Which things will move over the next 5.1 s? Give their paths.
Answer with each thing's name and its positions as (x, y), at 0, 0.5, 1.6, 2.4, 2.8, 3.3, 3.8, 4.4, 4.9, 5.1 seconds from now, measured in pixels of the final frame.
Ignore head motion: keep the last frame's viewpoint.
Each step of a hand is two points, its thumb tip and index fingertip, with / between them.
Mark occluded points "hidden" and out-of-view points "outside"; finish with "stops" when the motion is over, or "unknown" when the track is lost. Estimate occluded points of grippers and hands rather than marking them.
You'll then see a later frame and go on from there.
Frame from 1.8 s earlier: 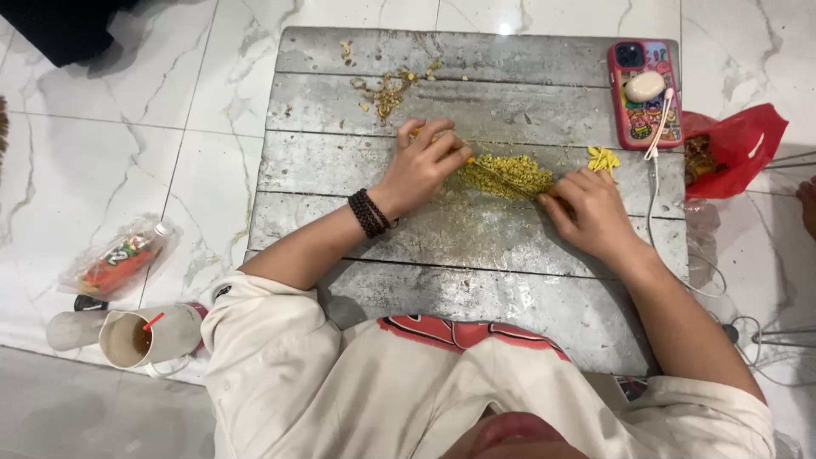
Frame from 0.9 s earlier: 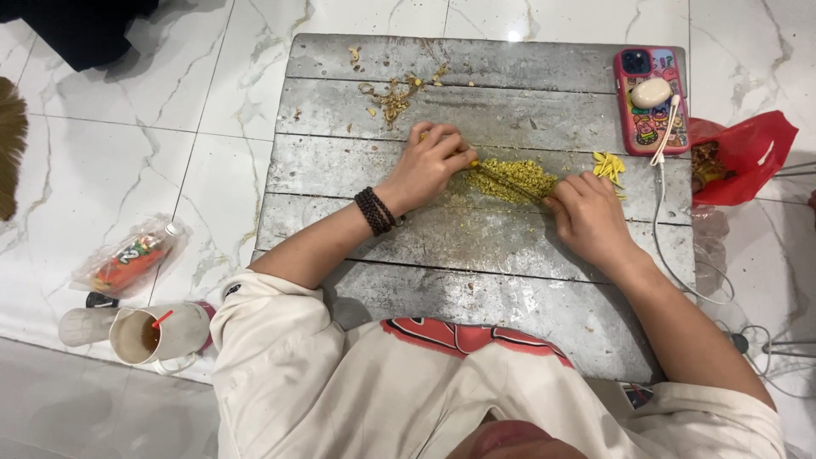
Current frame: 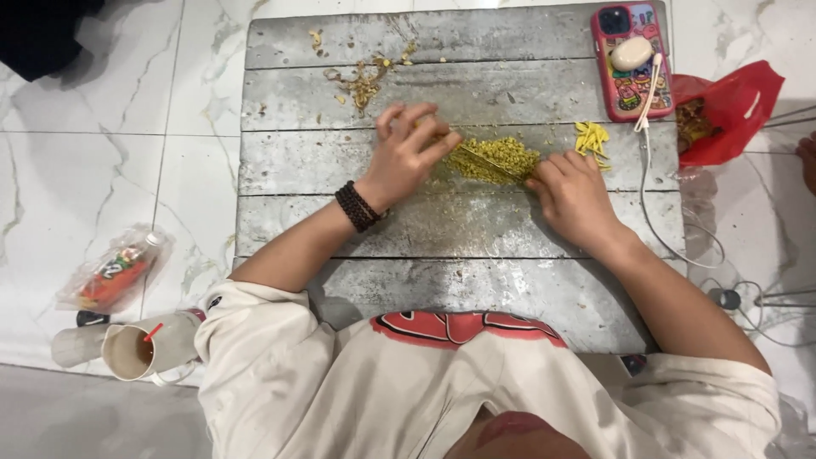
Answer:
left hand: (444, 138)/(454, 139) (447, 139)/(451, 145) (441, 147)/(445, 147) (436, 137)/(451, 138) (444, 137)/(455, 141) (447, 152)/(445, 152) (446, 150)/(464, 133) (448, 141)/(467, 124) (447, 145)/(465, 133) (455, 135)/(456, 139)

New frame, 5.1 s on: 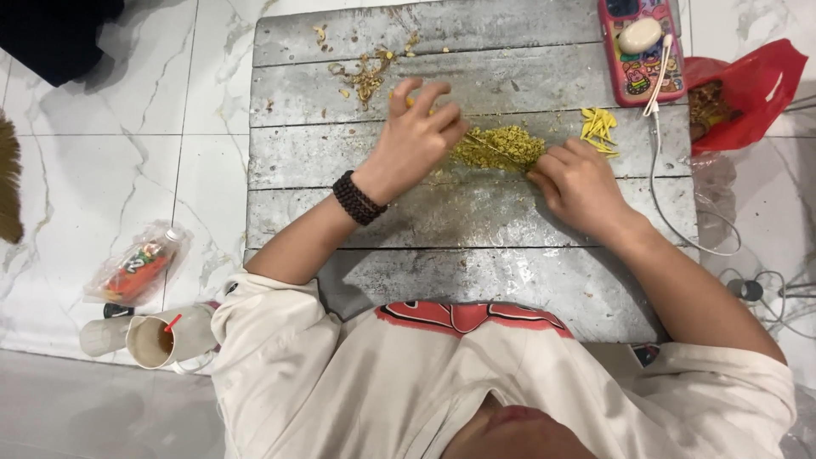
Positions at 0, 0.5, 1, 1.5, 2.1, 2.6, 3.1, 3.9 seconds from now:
yellow-handled knife: (467, 134) (461, 146) (462, 151) stops
left hand: (456, 123)/(457, 127) (449, 136)/(453, 139) (447, 141)/(451, 144) (450, 148)/(453, 149) (450, 138)/(452, 144) (451, 147)/(450, 150) (436, 151)/(431, 138) (428, 148)/(425, 144)
right hand: (534, 177)/(542, 181) (540, 171)/(539, 176) (544, 170)/(537, 175) (548, 170)/(541, 174) (542, 173)/(539, 178) (542, 171)/(538, 178) (553, 184)/(543, 177) (542, 173)/(534, 183)

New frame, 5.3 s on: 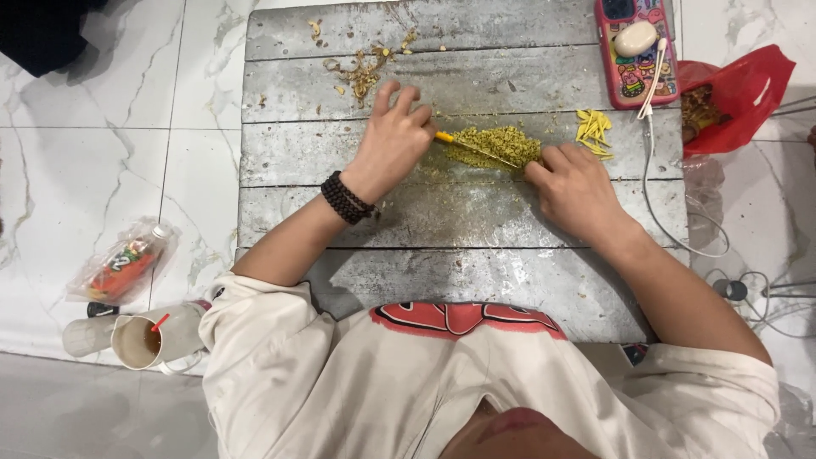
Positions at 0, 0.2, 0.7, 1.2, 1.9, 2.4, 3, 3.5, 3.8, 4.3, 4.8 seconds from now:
yellow-handled knife: (456, 142) (457, 140) (459, 138) (466, 132) (468, 127) (462, 137) stops
left hand: (432, 141)/(424, 129) (429, 136)/(435, 121) (425, 132)/(432, 118) (433, 129)/(451, 110) (448, 117)/(452, 103) (421, 129)/(446, 117) (444, 130)/(453, 108) (435, 125)/(442, 124) (429, 116)/(446, 119) stops
right hand: (535, 179)/(538, 174) (553, 177)/(542, 177) (550, 177)/(537, 175) (535, 178)/(543, 181) (542, 179)/(540, 184) (543, 177)/(539, 183) (542, 180)/(539, 183) (538, 178)/(542, 183) (536, 178)/(544, 183) stops

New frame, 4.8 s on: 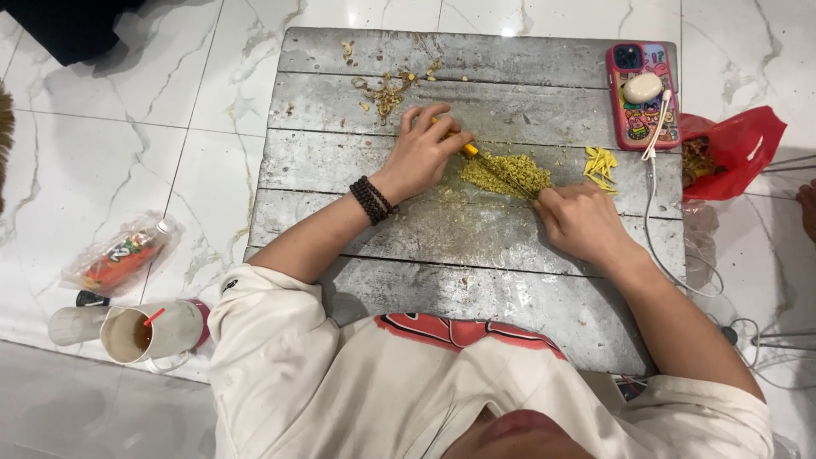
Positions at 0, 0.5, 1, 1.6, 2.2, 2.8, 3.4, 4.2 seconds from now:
left hand: (450, 144)/(466, 139) (460, 145)/(468, 139) (460, 146)/(466, 140) (462, 146)/(467, 138) (467, 147)/(467, 143) (461, 146)/(480, 139) (478, 147)/(489, 132) (476, 154)/(486, 131)

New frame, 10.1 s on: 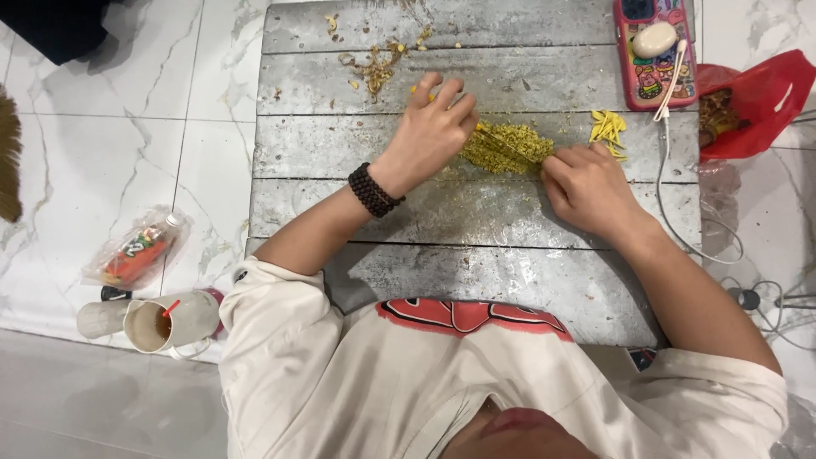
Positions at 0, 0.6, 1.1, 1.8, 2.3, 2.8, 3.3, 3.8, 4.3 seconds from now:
yellow-handled knife: (482, 129) (484, 132) (485, 129) (485, 125) (480, 132) (479, 131) (478, 133) (475, 131) (474, 144)
left hand: (462, 129)/(466, 116) (460, 132)/(467, 119) (462, 128)/(472, 117) (460, 118)/(483, 106) (459, 130)/(467, 117) (456, 133)/(477, 111) (461, 131)/(462, 122) (461, 137)/(464, 123) (454, 130)/(462, 130)

